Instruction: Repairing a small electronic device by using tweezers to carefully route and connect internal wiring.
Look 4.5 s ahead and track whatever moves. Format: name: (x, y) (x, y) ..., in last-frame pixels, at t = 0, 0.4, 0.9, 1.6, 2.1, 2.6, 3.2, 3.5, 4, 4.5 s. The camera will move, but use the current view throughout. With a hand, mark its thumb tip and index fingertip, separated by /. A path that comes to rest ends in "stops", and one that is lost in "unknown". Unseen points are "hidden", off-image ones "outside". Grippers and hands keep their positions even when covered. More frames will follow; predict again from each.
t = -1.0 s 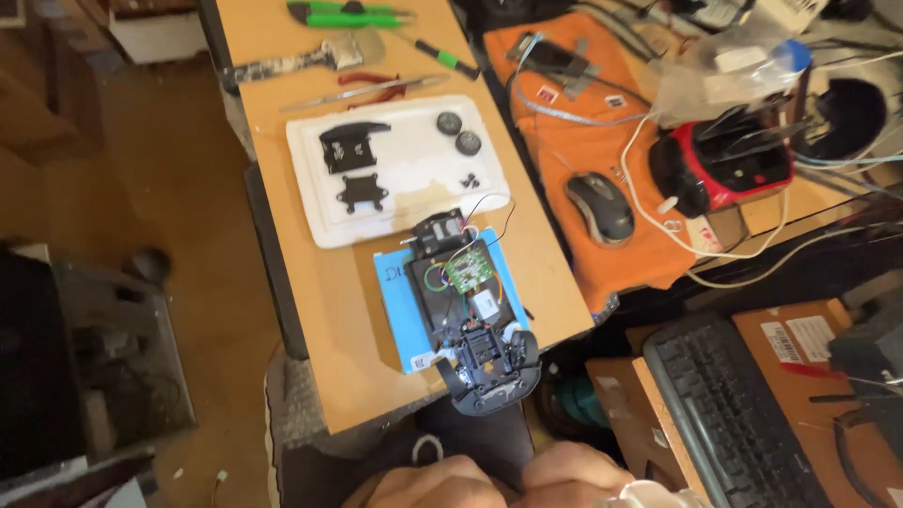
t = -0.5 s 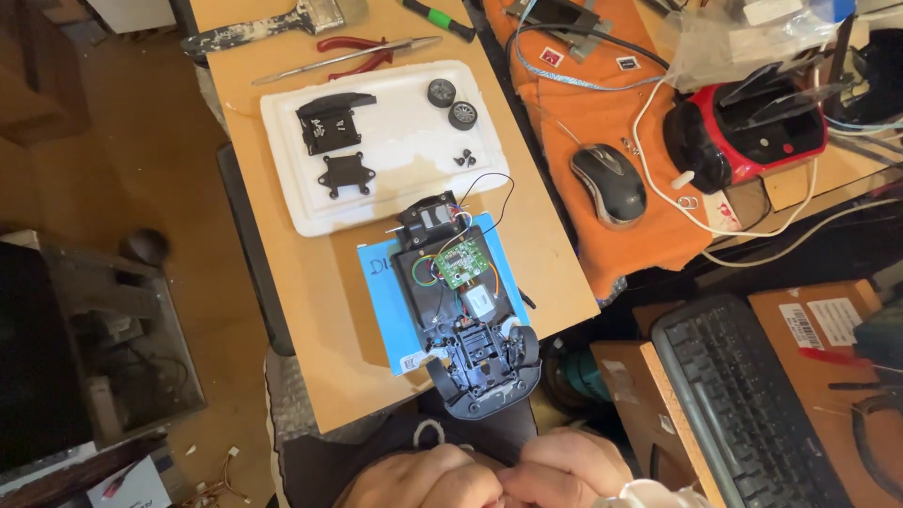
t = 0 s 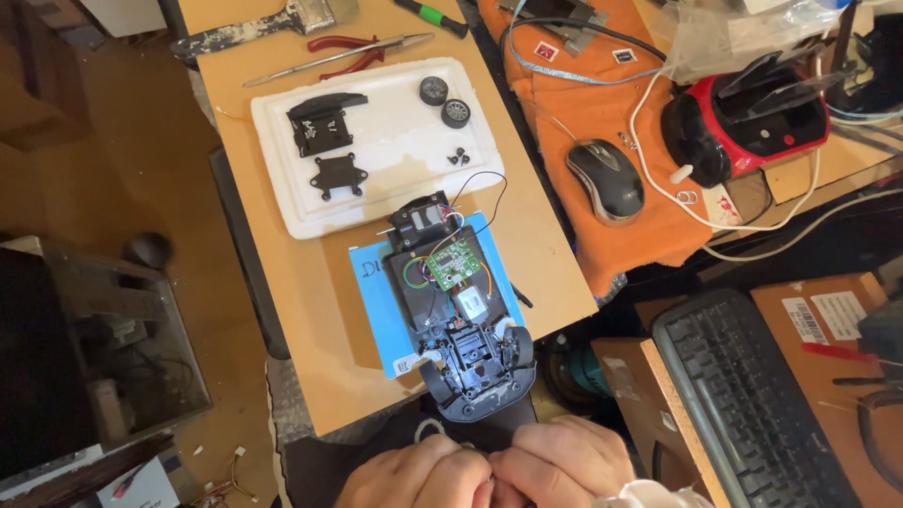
metal tweezers: hidden (495, 502) (499, 489) outside outside outside (531, 496) (513, 439) (471, 421) (475, 425)
tiny metal part: hidden (485, 467) (473, 464) (471, 476) (474, 474) (481, 483) (502, 411) hidden hidden hidden
left hand: (472, 468)/(480, 477) (465, 467)/(473, 471) (459, 472)/(460, 476) (451, 475)/(443, 505) (460, 469)/(452, 505) (464, 480)/outside (380, 453)/(373, 415) (422, 430)/(407, 377) (437, 378)/(438, 344) (450, 384)/(437, 324)
right hand: (494, 472)/(491, 455) (512, 454)/(501, 472) (496, 480)/(499, 461) (467, 486)/(482, 468) (477, 462)/(492, 476) (497, 454)/(494, 485) (512, 425)/(528, 413) (503, 372)/(509, 366) (480, 372)/(481, 359) (489, 378)/(476, 364)

